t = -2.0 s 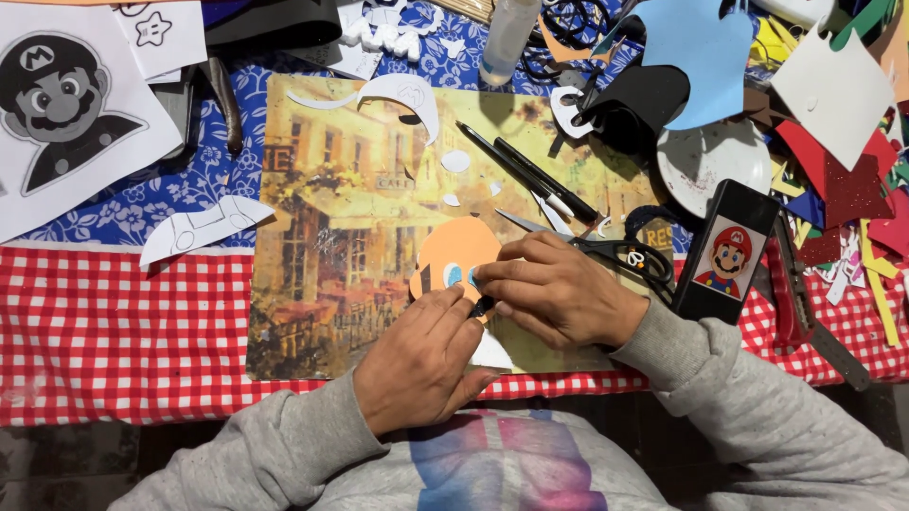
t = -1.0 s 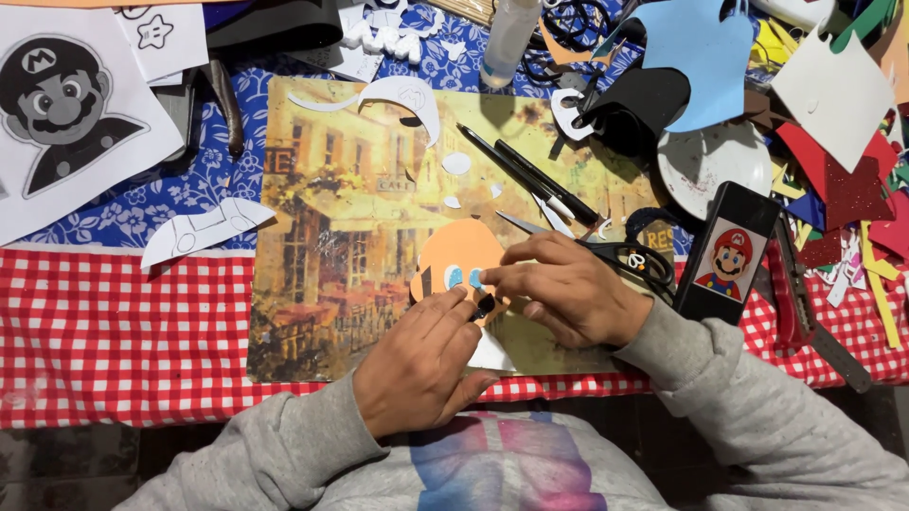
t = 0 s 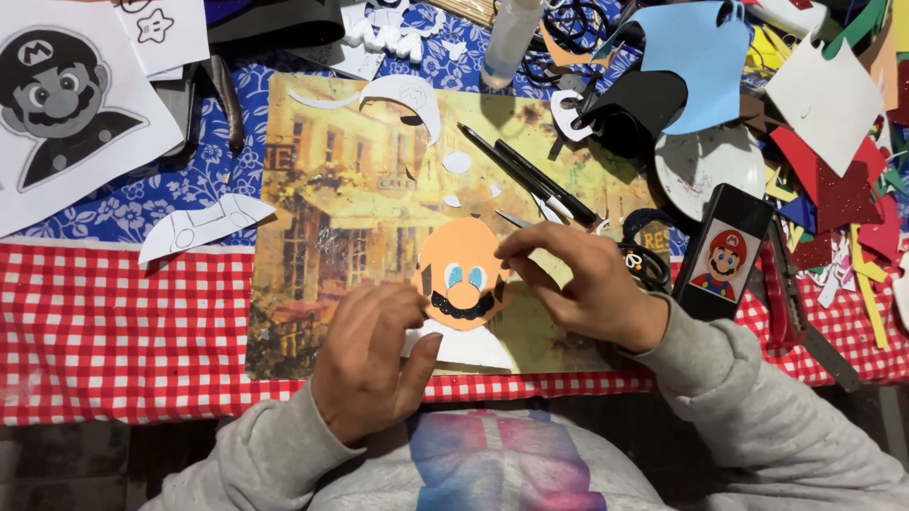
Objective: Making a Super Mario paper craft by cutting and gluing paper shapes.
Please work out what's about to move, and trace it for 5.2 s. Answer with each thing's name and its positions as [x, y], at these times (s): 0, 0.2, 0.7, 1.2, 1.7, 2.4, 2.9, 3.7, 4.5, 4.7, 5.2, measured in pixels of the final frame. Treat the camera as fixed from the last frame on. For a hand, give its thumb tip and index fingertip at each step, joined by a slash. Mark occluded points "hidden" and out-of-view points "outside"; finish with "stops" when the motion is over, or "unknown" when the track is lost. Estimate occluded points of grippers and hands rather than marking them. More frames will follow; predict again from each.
Mario face cutout with white base: [462, 291] [462, 291] [462, 291] [518, 233] [492, 196] [442, 290] [440, 286] [446, 307] [363, 282] [361, 314] [413, 256]
small round white paper piece: [452, 200] [452, 200] [452, 200] [452, 200] [452, 200] [452, 200] [452, 200] [452, 200] [452, 200] [452, 200] [466, 172]
left hand: [437, 333]/[418, 308] [399, 364]/[390, 357] [396, 363]/[392, 331] [425, 327]/[420, 326] [422, 313]/[395, 288] [400, 342]/[374, 292] [424, 317]/[410, 274] [301, 306]/[313, 316] [330, 357]/[293, 308] [354, 361]/[350, 327] [447, 219]/[442, 210]
right hand: [514, 271]/[504, 251] [532, 273]/[518, 260] [501, 384]/[511, 349] [538, 306]/[559, 293] [538, 287]/[562, 271] [509, 303]/[500, 284] [475, 294]/[447, 265] [631, 341]/[613, 337] [416, 342]/[421, 315] [552, 320]/[549, 322] [578, 295]/[578, 276]

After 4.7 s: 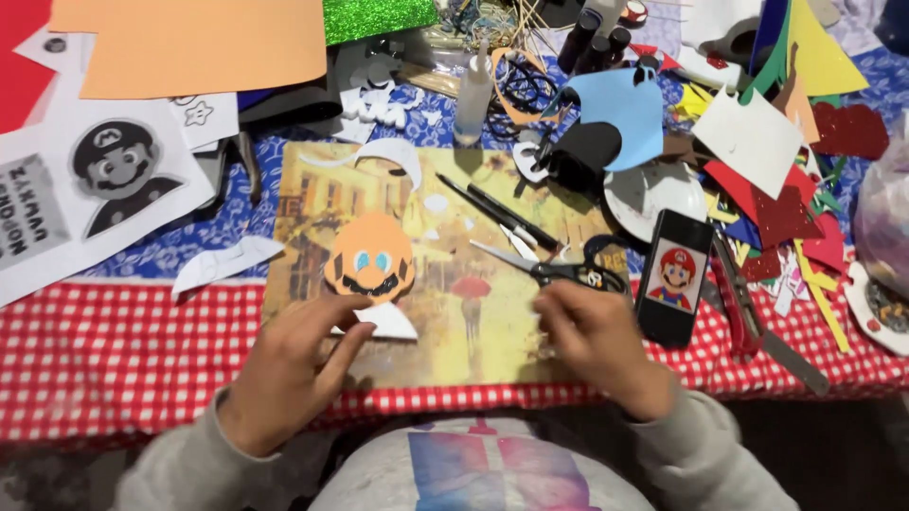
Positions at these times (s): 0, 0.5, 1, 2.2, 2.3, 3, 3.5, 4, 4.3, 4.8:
Mario face cutout with white base: [371, 275] [392, 241] stops
small round white paper piece: [432, 234] [459, 187] hidden [522, 303] [522, 305] [517, 291] [516, 287] [516, 290] [516, 294] [512, 302]
left hand: [366, 328]/[363, 299] [449, 228]/[445, 220] [443, 221]/[447, 218] [509, 330]/[503, 320] [508, 324]/[502, 321] [502, 311]/[497, 310] [500, 307]/[495, 308] [504, 306]/[499, 307] [506, 308]/[501, 310] [502, 316]/[496, 319]
right hand: [540, 307]/[538, 309] [561, 283]/[561, 267] [558, 291]/[557, 277] [528, 316]/[538, 295] [528, 316]/[539, 294] [589, 318]/[615, 340] [598, 320]/[600, 292] [589, 311]/[596, 312] [571, 297]/[583, 272] [577, 314]/[585, 250]

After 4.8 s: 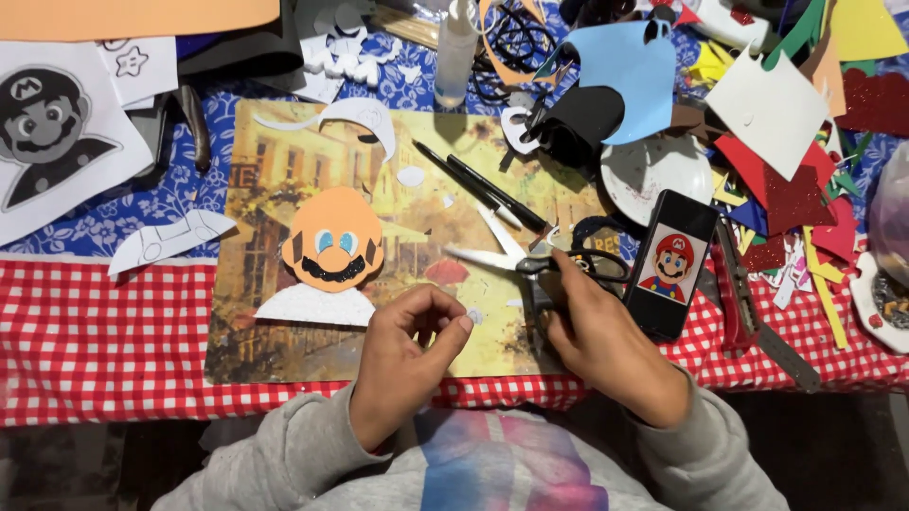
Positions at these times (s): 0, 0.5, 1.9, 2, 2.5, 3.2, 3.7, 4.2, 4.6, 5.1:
small round white paper piece: [474, 315] [475, 311] [507, 322] [503, 323] [468, 287] [491, 299] [492, 299] [492, 300] [491, 301] [489, 307]
black-handled scissors: [531, 264] [599, 261] [584, 292] [578, 292] [506, 342] [503, 345] [502, 333] [503, 336] [505, 342] [504, 346]
left hand: [468, 324]/[462, 327] [469, 317]/[462, 321] [502, 332]/[497, 328] [499, 330]/[494, 328] [462, 295]/[459, 291] [486, 306]/[487, 311] [489, 307]/[488, 312] [487, 306]/[485, 309] [487, 310]/[485, 312] [487, 316]/[480, 319]
right hand: [552, 318]/[562, 249] [612, 343]/[585, 274] [520, 326]/[552, 306] [517, 329]/[547, 308] [484, 409]/[470, 349] [511, 420]/[474, 354] [505, 409]/[473, 351] [509, 405]/[474, 346] [512, 411]/[483, 364] [507, 414]/[484, 370]

